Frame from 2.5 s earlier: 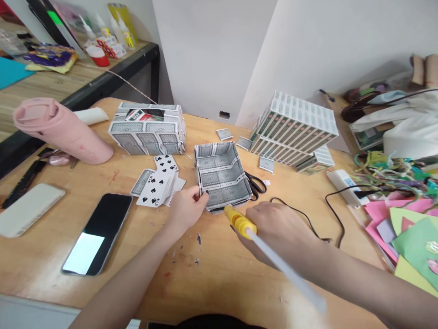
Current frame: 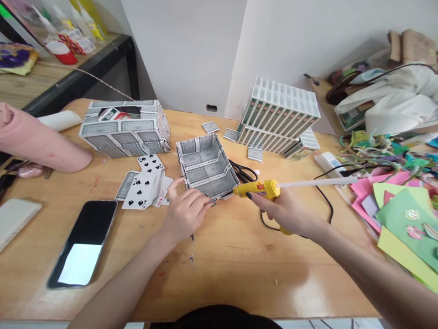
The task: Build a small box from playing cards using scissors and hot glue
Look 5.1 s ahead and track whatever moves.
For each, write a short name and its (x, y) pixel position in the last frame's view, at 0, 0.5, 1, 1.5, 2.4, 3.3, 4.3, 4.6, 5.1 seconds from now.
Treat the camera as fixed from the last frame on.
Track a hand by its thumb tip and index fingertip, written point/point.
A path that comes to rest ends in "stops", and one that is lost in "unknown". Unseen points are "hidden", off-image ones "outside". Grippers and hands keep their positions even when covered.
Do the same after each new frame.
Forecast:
yellow hot glue gun: (260, 191) (249, 215) (299, 206) (296, 215) (257, 205) (232, 180) (249, 204) (279, 203) (288, 206)
left hand: (210, 201)/(209, 206) (211, 200)/(209, 205) (202, 204)/(203, 199) (218, 191)/(218, 200) (194, 195)/(201, 205) (194, 197)/(199, 206) (189, 195)/(196, 205) (196, 205)/(202, 194) (205, 192)/(201, 203)
right hand: (252, 196)/(259, 208) (265, 217)/(265, 221) (289, 208)/(291, 220) (285, 214)/(280, 225) (249, 206)/(248, 223) (227, 190)/(236, 198) (253, 208)/(261, 211) (270, 206)/(285, 221) (278, 206)/(272, 219)

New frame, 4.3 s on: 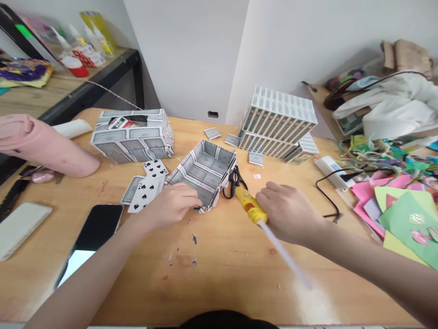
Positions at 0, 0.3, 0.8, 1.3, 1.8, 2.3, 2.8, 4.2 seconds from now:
yellow hot glue gun: (250, 207) (280, 206) (289, 209) (244, 193) (240, 183) (240, 178) (240, 187) (255, 186)
left hand: (193, 198)/(200, 208) (199, 208)/(205, 197) (208, 195)/(204, 206) (204, 198)/(199, 206) (204, 198)/(199, 205) (203, 198)/(198, 205) (204, 199)/(198, 205) (212, 189)/(212, 196)
right hand: (255, 211)/(262, 214) (271, 209)/(286, 224) (278, 208)/(273, 221) (235, 197)/(238, 209) (231, 186)/(238, 200) (233, 185)/(246, 194) (240, 193)/(251, 198) (248, 191)/(254, 203)

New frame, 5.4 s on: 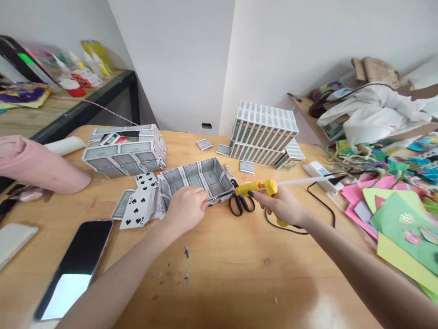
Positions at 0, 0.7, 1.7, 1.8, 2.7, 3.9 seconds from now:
yellow hot glue gun: (260, 189) (288, 196) (279, 187) (280, 184) (273, 186) (273, 187)
right hand: (252, 193)/(261, 204) (292, 191)/(277, 201) (278, 197)/(277, 190) (276, 197)/(276, 189) (271, 198)/(276, 194) (218, 200)/(215, 202)

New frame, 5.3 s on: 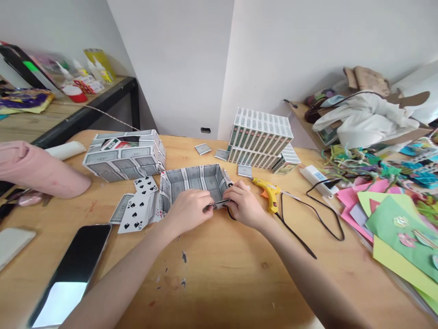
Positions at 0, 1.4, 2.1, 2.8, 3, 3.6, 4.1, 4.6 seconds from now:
left hand: (209, 204)/(210, 209) (210, 201)/(212, 209) (205, 208)/(213, 209) (203, 207)/(213, 206) (205, 205)/(211, 208) (198, 207)/(204, 210) (201, 206)/(201, 210) (203, 206)/(199, 212)
right hand: (228, 200)/(222, 203) (228, 200)/(224, 205) (225, 209)/(220, 216) (226, 208)/(218, 211) (226, 205)/(214, 202) (279, 197)/(272, 205) (264, 192)/(275, 197) (264, 197)/(272, 194)

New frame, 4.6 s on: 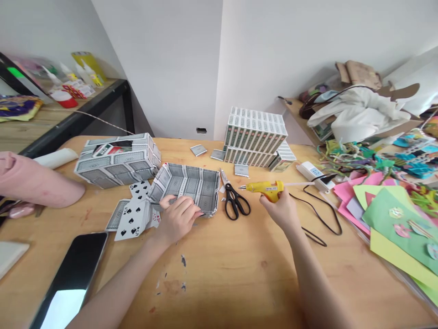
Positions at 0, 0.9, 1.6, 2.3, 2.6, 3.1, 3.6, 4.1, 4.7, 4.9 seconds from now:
open playing-card box: (185, 189) (186, 188) (186, 187) (186, 188) (187, 187) (188, 186) (188, 188) (187, 190) (196, 185) (196, 185)
yellow hot glue gun: (267, 189) (234, 188) (231, 177) (236, 171) (233, 169) (229, 165) (272, 177) (275, 197) (283, 201) (283, 201)
left hand: (200, 209)/(196, 214) (199, 209)/(196, 214) (199, 209)/(197, 213) (199, 208)/(197, 214) (198, 209)/(197, 214) (199, 208)/(197, 213) (196, 211)/(197, 215) (185, 225)/(199, 208) (191, 214)/(196, 212) (191, 211)/(193, 215)
right hand: (262, 196)/(270, 192) (245, 193)/(246, 184) (248, 175)/(242, 172) (241, 180)/(246, 169) (247, 174)/(245, 167) (246, 162)/(241, 161) (271, 187)/(280, 180) (265, 194)/(267, 189) (211, 213)/(209, 211) (210, 209)/(209, 212)

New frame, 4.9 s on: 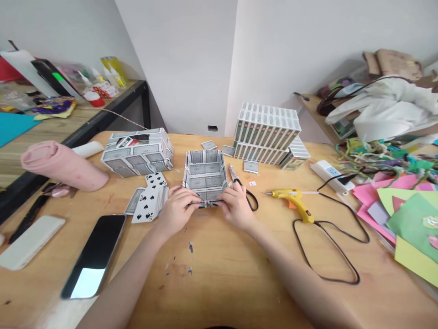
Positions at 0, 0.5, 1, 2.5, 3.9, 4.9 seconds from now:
open playing-card box: (205, 177) (206, 177) (206, 176) (208, 179) (204, 190) (204, 186)
left hand: (199, 201)/(201, 205) (199, 200)/(201, 206) (200, 200)/(204, 204) (194, 209)/(200, 213) (192, 218)/(199, 223) (187, 214)/(196, 222)
right hand: (218, 201)/(217, 205) (215, 201)/(214, 206) (216, 200)/(213, 205) (219, 216)/(213, 218) (215, 226)/(210, 227) (216, 220)/(208, 222)

